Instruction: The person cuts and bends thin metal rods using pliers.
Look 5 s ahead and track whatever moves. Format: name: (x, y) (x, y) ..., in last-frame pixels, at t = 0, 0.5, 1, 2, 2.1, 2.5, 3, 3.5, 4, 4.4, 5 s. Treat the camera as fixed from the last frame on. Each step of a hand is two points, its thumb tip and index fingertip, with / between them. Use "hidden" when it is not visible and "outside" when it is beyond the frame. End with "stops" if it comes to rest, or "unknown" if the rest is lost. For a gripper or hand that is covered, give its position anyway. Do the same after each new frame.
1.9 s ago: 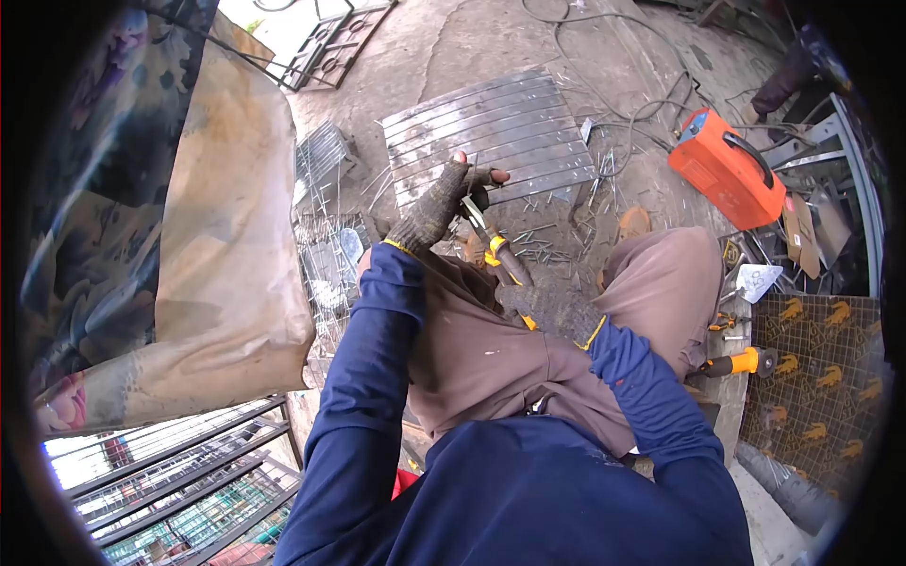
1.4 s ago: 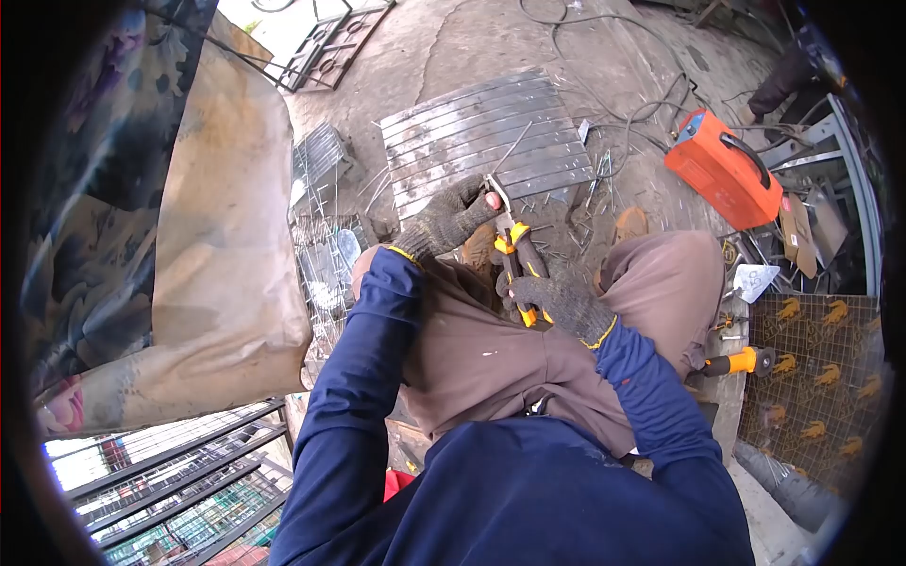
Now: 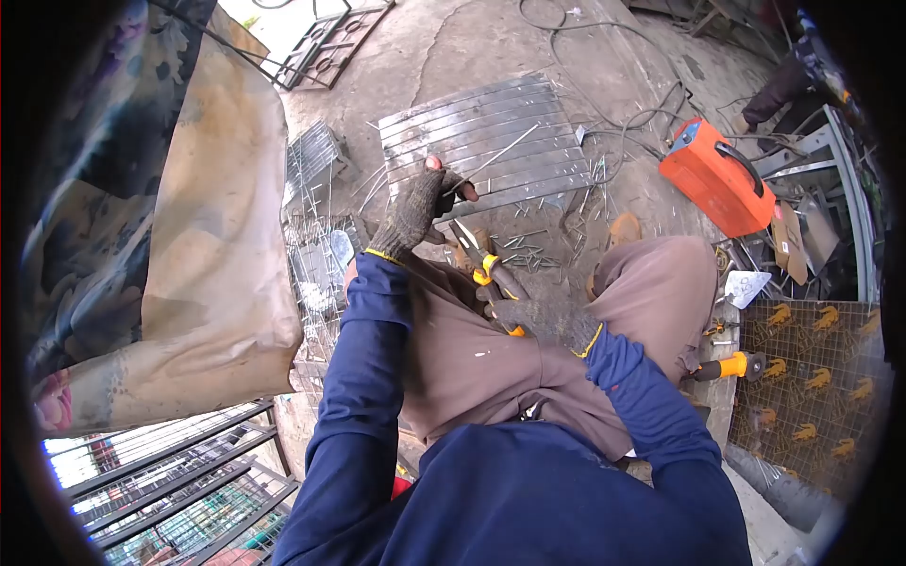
yellow and black pliers: (487, 273) (489, 260) (555, 288) (575, 301) (575, 301) (577, 303) (604, 308) (609, 315) (607, 312) (610, 309) (601, 312)
thin metal rod: (495, 156) (507, 162) (579, 190) (606, 208) (609, 209) (610, 207) (642, 222) (650, 230) (646, 229) (647, 220) (645, 213)
left hand: (436, 156)/(470, 199) (451, 157)/(488, 203) (524, 177)/(562, 228) (550, 178)/(584, 243) (554, 179)/(584, 242) (553, 181)/(583, 242) (585, 248)/(588, 236) (594, 264)/(594, 250) (593, 262)/(595, 245) (587, 261)/(588, 253) (587, 258)/(587, 248)
right hand: (495, 318)/(486, 281) (494, 297)/(481, 269) (548, 328)/(547, 293) (565, 346)/(566, 335) (564, 345)/(568, 332) (565, 348)/(570, 337) (588, 347)/(586, 330) (591, 362)/(589, 326) (588, 353)/(585, 344) (592, 341)/(596, 330) (573, 369)/(578, 332)

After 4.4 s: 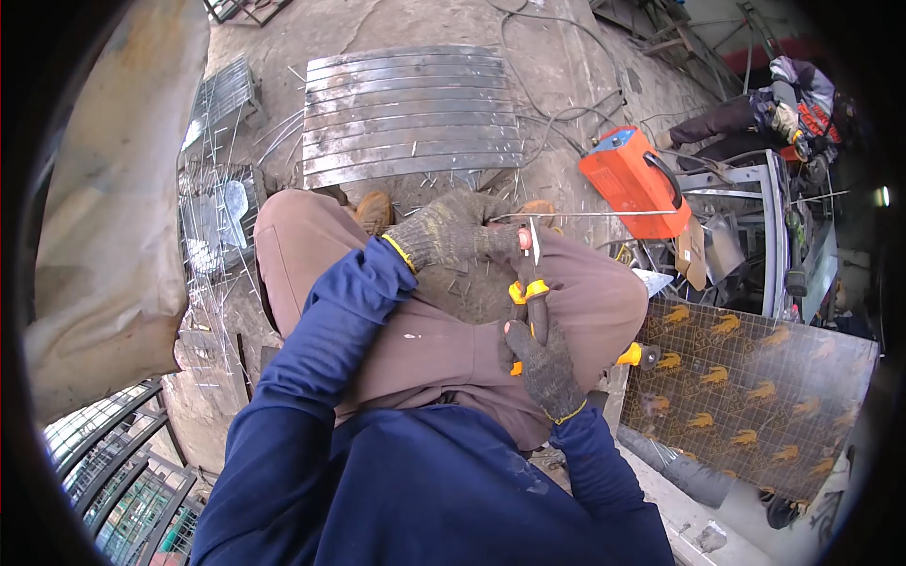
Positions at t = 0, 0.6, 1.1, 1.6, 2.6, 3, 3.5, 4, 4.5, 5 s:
yellow and black pliers: (529, 294) (527, 299) (526, 293) (533, 291) (542, 275) (516, 284) (498, 295) stops
thin metal rod: (583, 214) (589, 207) (578, 202) (579, 200) (562, 146) (543, 118) (564, 154) (575, 178) (585, 192) (587, 195)
left hand: (517, 245)/(514, 236) (524, 242)/(519, 231) (518, 248)/(515, 225) (519, 255)/(512, 243) (514, 224)/(493, 223) (514, 201)/(481, 216) (477, 149)/(507, 211) (491, 163)/(513, 229) (499, 171)/(512, 230) (517, 190)/(501, 243)
right hand: (510, 326)/(512, 315) (496, 355)/(500, 316) (518, 345)/(493, 318) (519, 338)/(520, 316) (518, 315)/(531, 284) (500, 335)/(498, 313) (486, 342)/(479, 322) (482, 346)/(479, 311) (493, 346)/(486, 328) (492, 344)/(479, 315)

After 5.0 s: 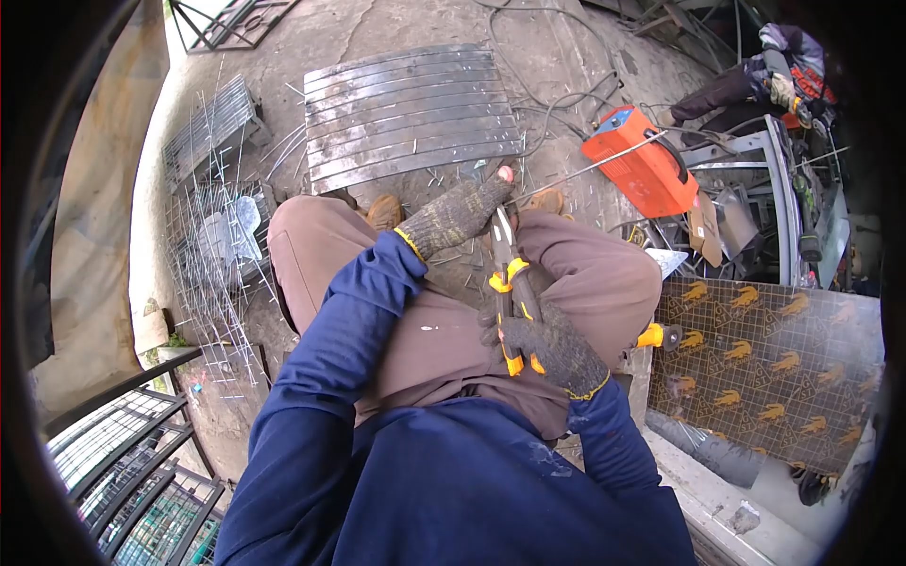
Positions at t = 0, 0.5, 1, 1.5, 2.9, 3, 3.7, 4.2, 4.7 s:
yellow and black pliers: (510, 282) (522, 288) (527, 288) (534, 289) (518, 277) (522, 277) (510, 284) (508, 291) (528, 279)
thin metal rod: (585, 170) (600, 217) (609, 183) (613, 184) (558, 102) (559, 105) (537, 108) (575, 127) (616, 149)
left hand: (515, 172)/(507, 227) (522, 249)/(510, 230) (526, 250)/(520, 240) (532, 249)/(526, 246) (528, 203)/(512, 219) (507, 179)/(496, 221) (474, 143)/(521, 202) (479, 143)/(535, 215) (507, 161)/(528, 174)
right hand: (505, 325)/(492, 299) (510, 347)/(499, 329) (517, 334)/(509, 309) (517, 336)/(522, 307) (508, 336)/(494, 321) (508, 328)/(497, 314) (499, 333)/(490, 326) (500, 336)/(492, 308) (516, 332)/(511, 308)

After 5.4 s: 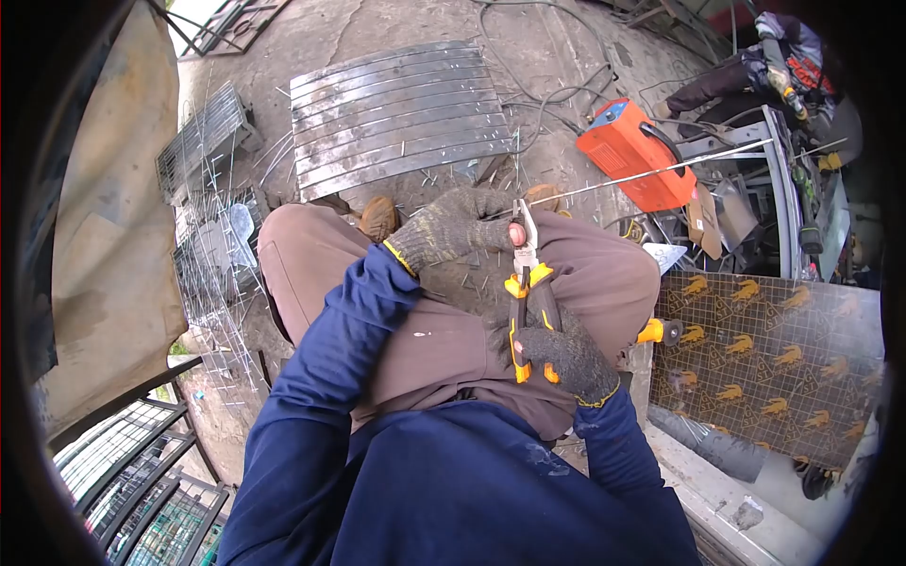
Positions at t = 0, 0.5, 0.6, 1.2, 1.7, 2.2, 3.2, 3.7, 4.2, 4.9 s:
yellow and black pliers: (529, 286) (530, 285) (528, 288) (534, 288) (515, 268) (516, 282) (497, 299) (527, 287) (523, 295) (526, 297)
thin metal rod: (633, 177) (632, 172) (629, 184) (625, 187) (541, 91) (544, 104) (620, 158) (635, 178) (651, 190) (649, 180)
left hand: (525, 242)/(525, 238) (522, 243)/(524, 239) (520, 248)/(522, 243) (524, 252)/(521, 246) (496, 186)/(499, 211) (459, 145)/(515, 210) (479, 164)/(527, 224) (520, 243)/(523, 241) (515, 250)/(515, 246) (518, 252)/(519, 248)
right hand: (519, 342)/(508, 297) (520, 337)/(509, 296) (516, 330)/(509, 322) (516, 329)/(515, 305) (514, 316)/(477, 288) (501, 342)/(494, 327) (497, 351)/(481, 317) (516, 346)/(508, 328) (516, 351)/(498, 308) (513, 340)/(503, 326)

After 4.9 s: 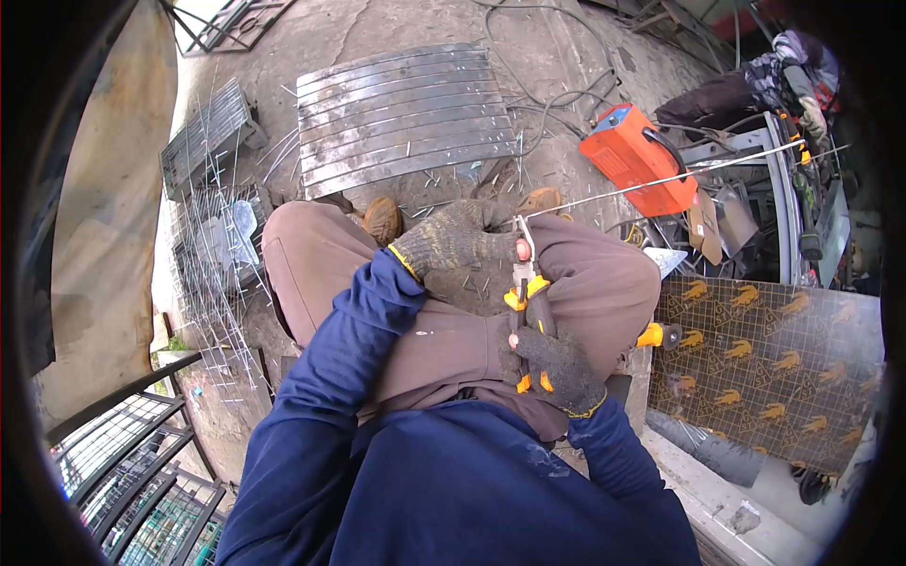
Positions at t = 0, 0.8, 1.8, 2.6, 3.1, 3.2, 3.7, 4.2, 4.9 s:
yellow and black pliers: (528, 297) (528, 299) (537, 301) (518, 281) (515, 289) (516, 290) (503, 278) (499, 274) (553, 263)
thin metal rod: (651, 184) (677, 191) (648, 189) (474, 97) (394, 142) (402, 179) (459, 181) (462, 182) (517, 181)
left hand: (522, 253)/(522, 249) (526, 265)/(519, 256) (525, 267)/(520, 262) (470, 171)/(495, 197) (478, 171)/(498, 163) (479, 174)/(495, 164) (481, 186)/(502, 169) (479, 187)/(502, 172) (520, 215)/(528, 215)
right hand: (515, 339)/(505, 326) (509, 345)/(513, 321) (527, 347)/(524, 329) (503, 342)/(497, 332) (504, 342)/(485, 324) (502, 344)/(484, 328) (497, 341)/(482, 321) (495, 334)/(487, 321) (538, 313)/(521, 305)

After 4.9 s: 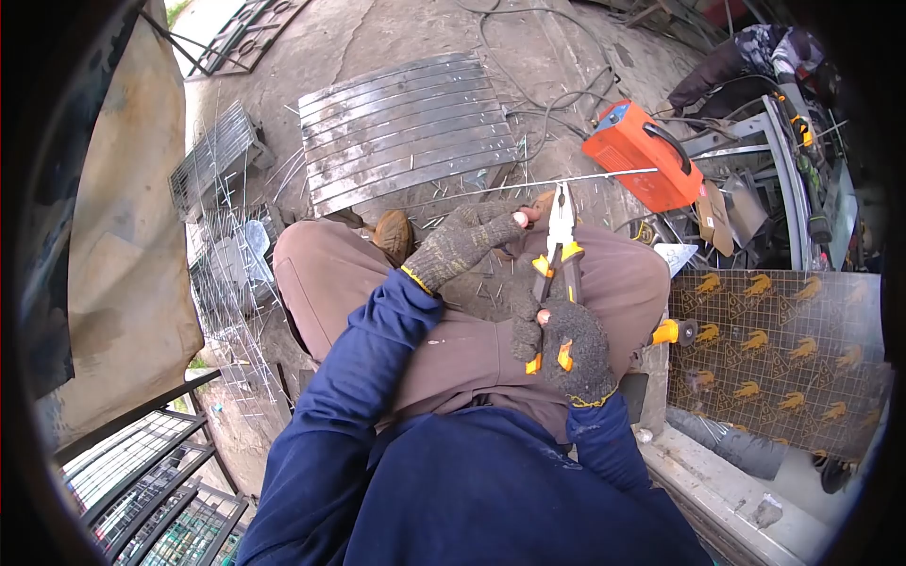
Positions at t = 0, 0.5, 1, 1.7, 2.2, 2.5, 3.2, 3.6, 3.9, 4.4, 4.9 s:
yellow and black pliers: (558, 266) (542, 290) (540, 284) (548, 274) (496, 301) (524, 280) (546, 273) (552, 275) (553, 275) (551, 281) (542, 282)
thin metal rod: (517, 187) (548, 202) (529, 210) (519, 211) (520, 204) (521, 199) (523, 188) (532, 196) (532, 197) (530, 212) hidden
left hand: (522, 220)/(531, 220) (522, 215)/(520, 245) (516, 203)/(503, 249) (506, 189)/(496, 242) (488, 176)/(493, 234) (480, 170)/(482, 224) (510, 191)/(490, 238) (510, 196)/(493, 239) (510, 198)/(492, 239) (515, 204)/(512, 246) (522, 211)/(506, 256)
right hand: (545, 315)/(528, 309) (531, 333)/(525, 323) (527, 327)/(529, 314) (540, 318)/(540, 293) (500, 355)/(466, 334) (515, 343)/(494, 327) (527, 338)/(525, 309) (534, 328)/(528, 299) (537, 320)/(534, 291) (535, 321)/(534, 303) (532, 320)/(536, 293)

